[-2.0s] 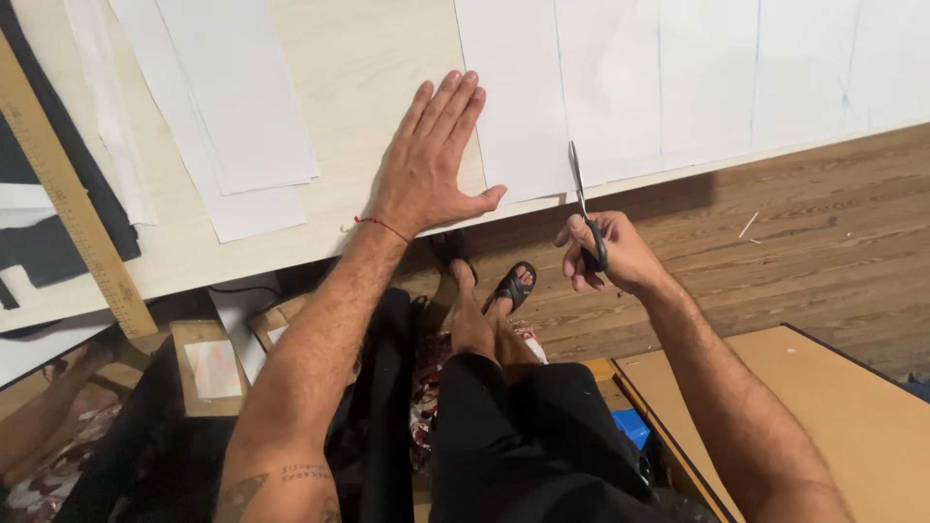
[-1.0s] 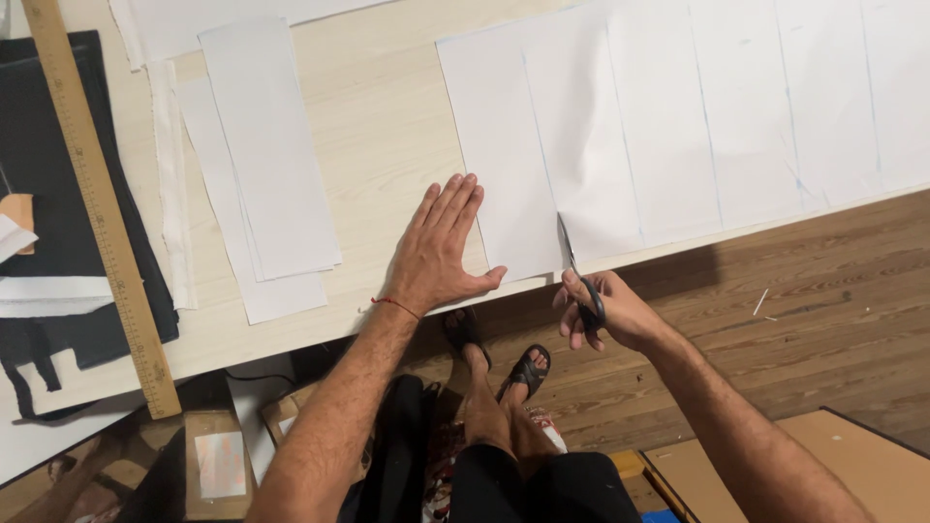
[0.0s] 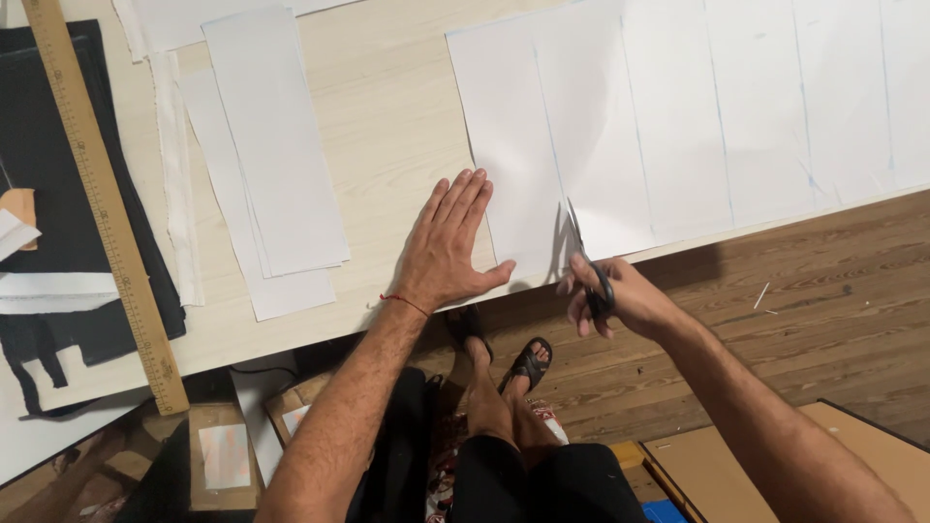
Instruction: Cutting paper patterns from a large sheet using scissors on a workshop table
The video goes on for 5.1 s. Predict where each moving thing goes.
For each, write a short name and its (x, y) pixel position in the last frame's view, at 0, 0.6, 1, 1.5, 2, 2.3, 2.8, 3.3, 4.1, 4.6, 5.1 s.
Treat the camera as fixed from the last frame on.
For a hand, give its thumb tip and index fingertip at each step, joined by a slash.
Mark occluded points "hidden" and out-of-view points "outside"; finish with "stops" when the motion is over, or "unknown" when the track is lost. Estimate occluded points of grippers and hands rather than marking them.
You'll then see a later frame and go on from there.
black-handled scissors: (586, 257) (596, 264) (605, 274) (590, 261) (584, 263) (583, 261) (577, 254) (573, 242) (569, 231) (566, 220) (564, 220)
left hand: (513, 266)/(492, 185) (515, 259)/(495, 183) (521, 270)/(509, 227) (515, 256)/(511, 225) (516, 258)/(493, 191) stops
right hand: (570, 252)/(568, 295) (586, 258)/(583, 306) (597, 267)/(597, 309) (576, 257)/(578, 296) (565, 260)/(568, 299) (566, 257)/(568, 298) (558, 248)/(561, 290) (551, 236)/(556, 279) (550, 225)/(556, 270) (547, 213)/(551, 261) (542, 218)/(551, 263)

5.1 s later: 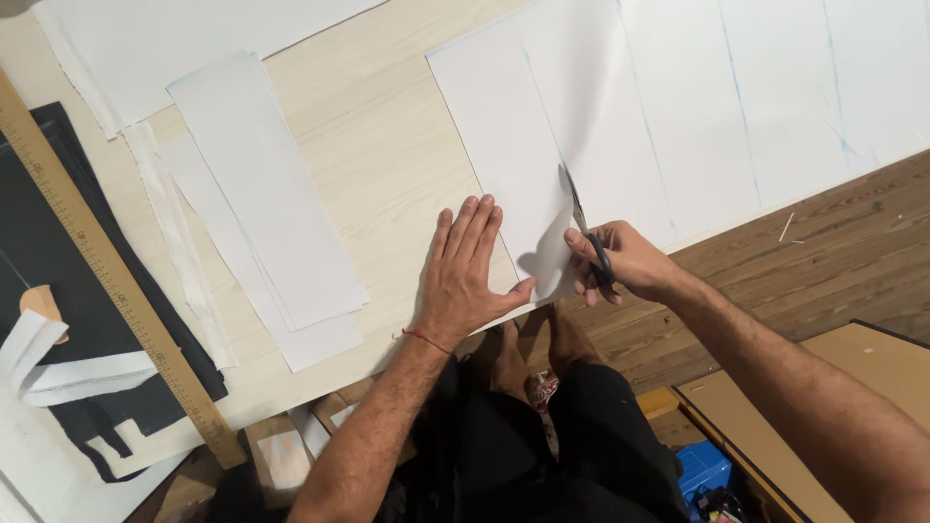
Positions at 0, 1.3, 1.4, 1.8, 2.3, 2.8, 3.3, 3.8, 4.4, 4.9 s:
black-handled scissors: (584, 228) (577, 196) (577, 198) (571, 182) (569, 182) (565, 172) (563, 161) (558, 151) (555, 140) (554, 133)
white rectangular paper strip: (501, 163) (501, 169) (500, 169) (499, 170) (500, 171) (499, 172) (498, 172) (498, 172) (498, 176) (496, 181)
left hand: (532, 276)/(501, 211) (527, 279)/(498, 211) (527, 278)/(498, 211) (526, 280)/(496, 212) (522, 283)/(497, 213) (526, 283)/(495, 213) (522, 285)/(495, 213) (520, 289)/(496, 214) (527, 286)/(497, 216) (532, 288)/(497, 217)
right hand: (561, 231)/(575, 272) (555, 197)/(570, 240) (554, 197)/(569, 241) (552, 183)/(569, 228) (547, 184)/(568, 228) (544, 173)/(565, 216) (537, 160)/(560, 206) (529, 150)/(554, 196) (533, 138)/(554, 185) (529, 131)/(547, 176)

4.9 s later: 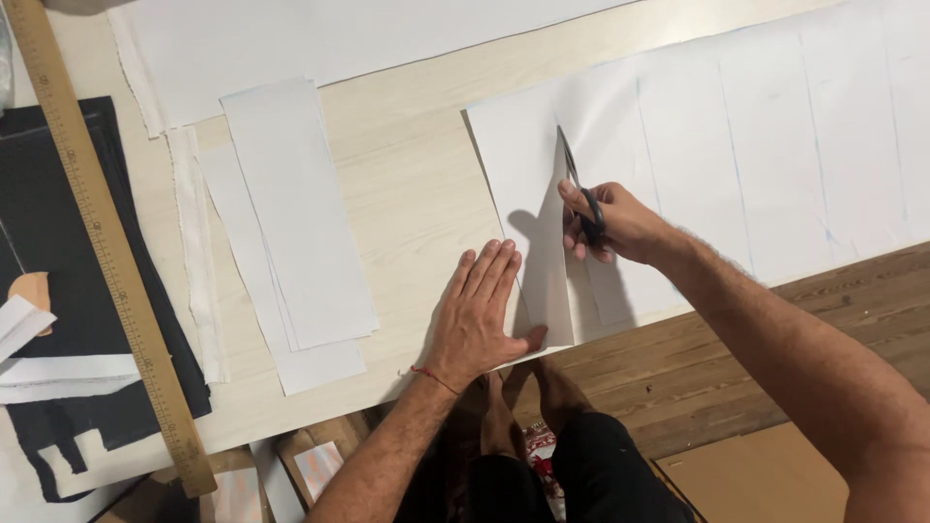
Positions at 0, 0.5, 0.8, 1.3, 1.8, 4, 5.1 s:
black-handled scissors: (578, 186) (578, 176) (577, 173) (576, 158) (571, 138) outside (714, 343)
white rectangular paper strip: (525, 221) (539, 228) (541, 227) (543, 225) (541, 225) (568, 262) (568, 262)
left hand: (544, 329)/(518, 256) (533, 335)/(521, 257) (548, 333)/(522, 259) (546, 333)/(522, 260) (544, 333)/(523, 259) (636, 284)/(619, 226) (652, 296)/(615, 212)
right hand: (558, 180)/(566, 224) (560, 168)/(569, 214) (557, 168)/(567, 213) (559, 149)/(567, 198) (554, 131)/(562, 180) (905, 363)/(888, 344) (707, 345)/(681, 362)

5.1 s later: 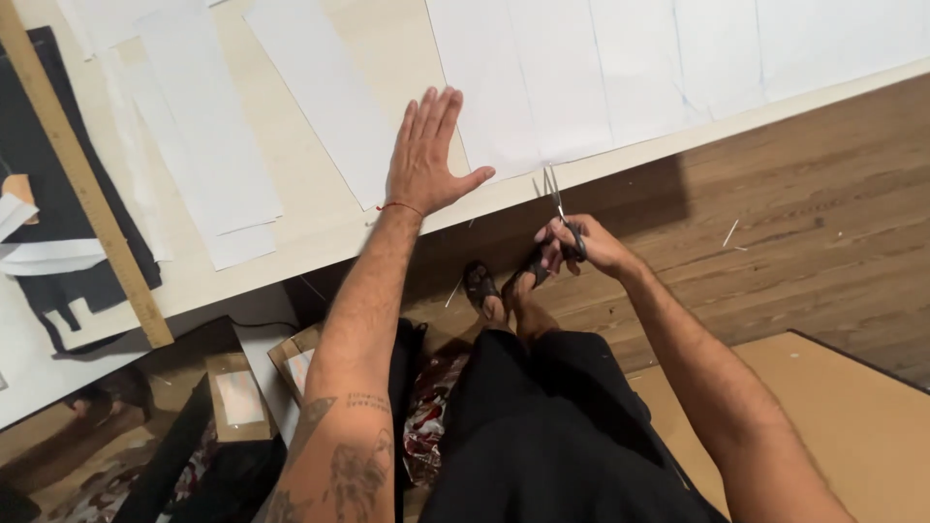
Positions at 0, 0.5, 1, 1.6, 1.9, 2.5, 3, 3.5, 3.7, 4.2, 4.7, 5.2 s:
black-handled scissors: (562, 216) (558, 211) (579, 259) (560, 235) (578, 239) (539, 216) (533, 207) (529, 205) (529, 204) (530, 208) (531, 207) (530, 191)
large white sheet with blue lines: (690, 58) (690, 58) (690, 58) (690, 58) (712, 11) outside (652, 56) (645, 79) (644, 81) (639, 90) stops
left hand: (495, 171)/(457, 95) (485, 160)/(452, 92) (493, 187)/(470, 132) (512, 206)/(500, 162) (493, 202)/(489, 188) (476, 156)/(432, 155) (486, 169)/(468, 171) (486, 172)/(469, 177) (485, 173)/(469, 177) (485, 173)/(469, 177) (480, 171)/(470, 177) (485, 176)/(471, 177)
right hand: (549, 216)/(541, 238) (547, 220)/(536, 241) (563, 288)/(577, 267) (541, 262)/(545, 238) (557, 262)/(555, 251) (525, 235)/(517, 249) (516, 209)/(516, 234) (508, 209)/(518, 236) (509, 209)/(520, 235) (510, 214)/(518, 235) (512, 217)/(520, 238) (513, 193)/(520, 227)

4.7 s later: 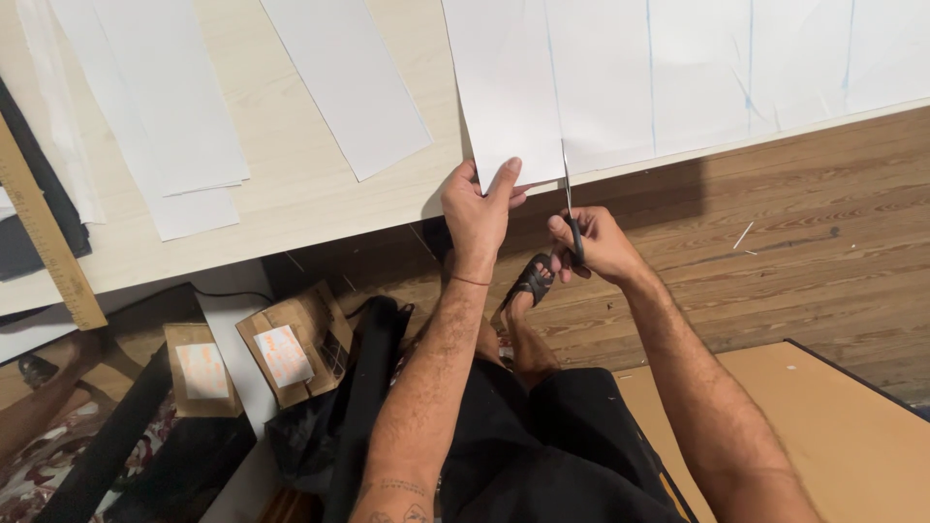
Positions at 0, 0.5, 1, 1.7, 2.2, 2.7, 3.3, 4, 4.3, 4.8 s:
black-handled scissors: (570, 208) (575, 190) (573, 180) (573, 164) (569, 157) (562, 149) (558, 135) (554, 120) (554, 117) (551, 110)
large white sheet with blue lines: (705, 76) (707, 75) (717, 58) (723, 52) (723, 50) (722, 46) (719, 42) (754, 3) stops
white rectangular paper strip: hidden hidden hidden hidden hidden (490, 60) (482, 55) (477, 46) stops
left hand: (519, 159)/(502, 166) (523, 167)/(503, 165) (527, 168)/(498, 163) (523, 169)/(501, 166) (521, 171)/(501, 170) (516, 174)/(499, 172) (515, 174)/(496, 175) (493, 156)/(427, 133) (475, 136)/outside (474, 138)/outside
right hand: (547, 218)/(552, 243) (554, 191)/(555, 231) (554, 175)/(553, 223) (551, 154)/(558, 203) (545, 150)/(555, 203) (536, 145)/(558, 195) (531, 131)/(544, 176) (529, 126)/(544, 176) (536, 109)/(547, 183) (530, 107)/(538, 178)

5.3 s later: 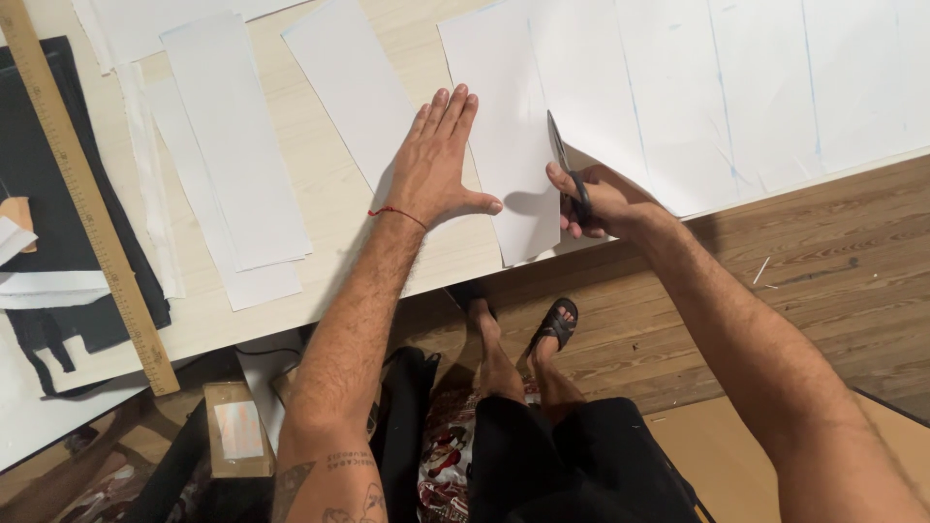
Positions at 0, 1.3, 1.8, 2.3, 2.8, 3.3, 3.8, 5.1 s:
black-handled scissors: (567, 170) (555, 140) (551, 127) (546, 114) (543, 104) (537, 96) (535, 77) (525, 111)
white rectangular paper strip: (506, 134) (499, 134) (498, 134) (496, 132) (494, 132) (491, 132) (489, 129) (483, 139)
left hand: (503, 210)/(472, 97) (504, 218)/(472, 102) (502, 219)/(471, 103) (500, 216)/(472, 102) (500, 216)/(471, 103) (502, 217)/(470, 103) (502, 218)/(470, 103) (486, 217)/(450, 106)
right hand: (546, 164)/(564, 225) (533, 138)/(550, 180) (526, 123)/(546, 166) (520, 107)/(539, 154) (516, 98)/(536, 140) (509, 86)/(530, 129) (507, 68)/(527, 114) (493, 98)/(515, 153)

